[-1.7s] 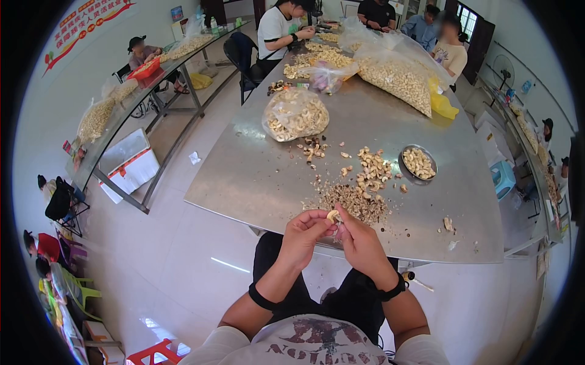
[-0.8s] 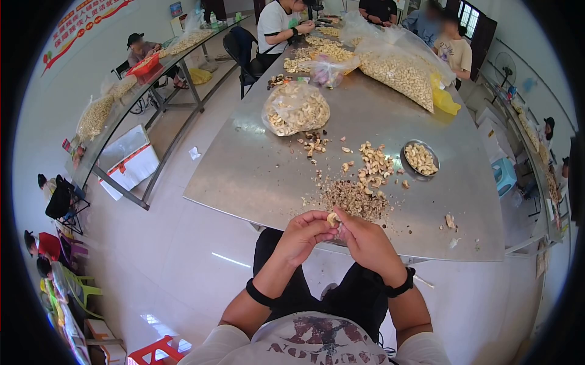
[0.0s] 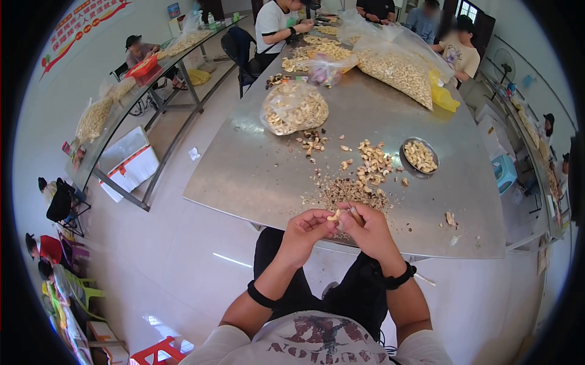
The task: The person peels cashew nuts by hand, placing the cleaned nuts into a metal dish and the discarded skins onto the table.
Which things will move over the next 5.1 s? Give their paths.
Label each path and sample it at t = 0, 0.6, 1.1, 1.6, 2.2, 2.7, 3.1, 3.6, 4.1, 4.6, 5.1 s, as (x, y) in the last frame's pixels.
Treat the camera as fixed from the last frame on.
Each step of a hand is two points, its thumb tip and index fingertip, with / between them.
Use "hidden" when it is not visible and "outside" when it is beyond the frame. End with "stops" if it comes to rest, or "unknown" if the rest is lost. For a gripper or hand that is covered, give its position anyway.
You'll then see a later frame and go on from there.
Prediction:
small peeling knife: (355, 214) (339, 217) (338, 220) (338, 222) (337, 220) hidden hidden hidden hidden (338, 223) (339, 222)

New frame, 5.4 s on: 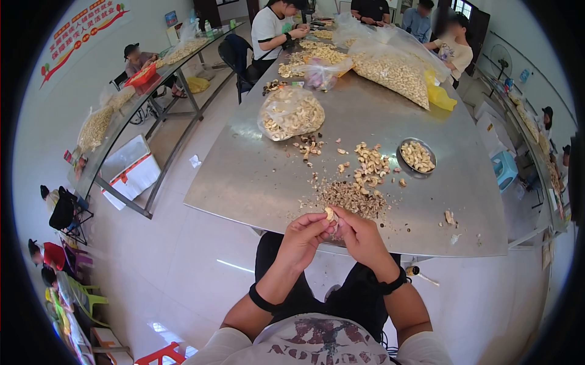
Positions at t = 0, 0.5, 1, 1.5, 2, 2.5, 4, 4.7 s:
small peeling knife: (335, 224) (336, 224) (337, 223) (337, 223) (338, 225) (338, 226) (347, 225) (347, 222)
right hand: (340, 225)/(335, 204) (340, 225)/(333, 204) (340, 226)/(332, 204) (341, 226)/(333, 204) (342, 225)/(333, 205) (343, 225)/(332, 209) (336, 229)/(340, 224) (338, 225)/(335, 211)

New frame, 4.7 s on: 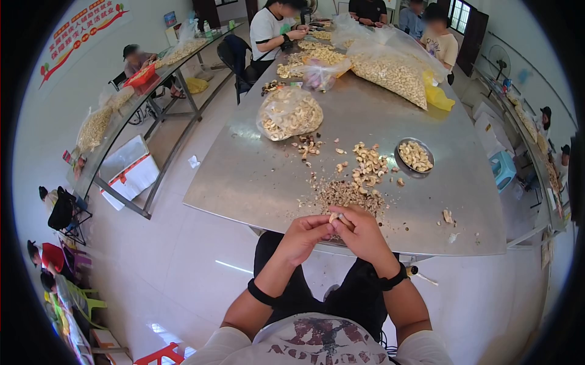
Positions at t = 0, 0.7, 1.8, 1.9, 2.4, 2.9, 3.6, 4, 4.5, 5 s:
cashew nut with skin patches: hidden hidden hidden hidden hidden hidden hidden (372, 150) (342, 206) (328, 219)
small peeling knife: (346, 221) hidden hidden hidden (340, 216) hidden hidden hidden (358, 197) (349, 211)
left hand: (328, 226)/(334, 219) (328, 219)/(332, 213) (329, 221)/(331, 215) (329, 220)/(331, 215) (327, 218)/(329, 211) (321, 209)/(320, 198) (311, 204)/(311, 188) (313, 205)/(312, 188) (338, 219)/(339, 197) (321, 221)/(327, 215)
right hand: (337, 224)/(333, 210) (340, 224)/(336, 202) (339, 225)/(335, 203) (339, 225)/(335, 203) (344, 216)/(340, 197) (387, 177)/(389, 175) (387, 153)/(381, 149) (377, 155)/(372, 152) (344, 202)/(365, 210) (334, 220)/(342, 220)

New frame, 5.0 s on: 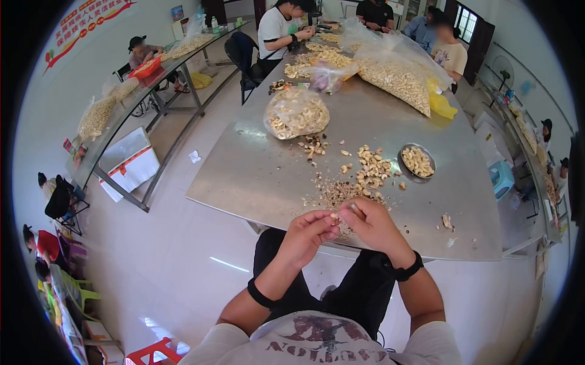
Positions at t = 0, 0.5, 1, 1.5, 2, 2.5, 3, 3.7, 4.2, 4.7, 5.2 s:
small peeling knife: (356, 211) hidden hidden hidden hidden hidden (341, 222) (341, 222) (341, 218) stops
right hand: (340, 219)/(348, 220) (345, 227)/(339, 204) (345, 229)/(338, 205) (345, 230)/(337, 210) (345, 231)/(336, 209) (346, 232)/(336, 212) (346, 228)/(341, 208) (345, 227)/(339, 210) (345, 222)/(340, 208) (346, 215)/(342, 203) (343, 220)/(339, 207)

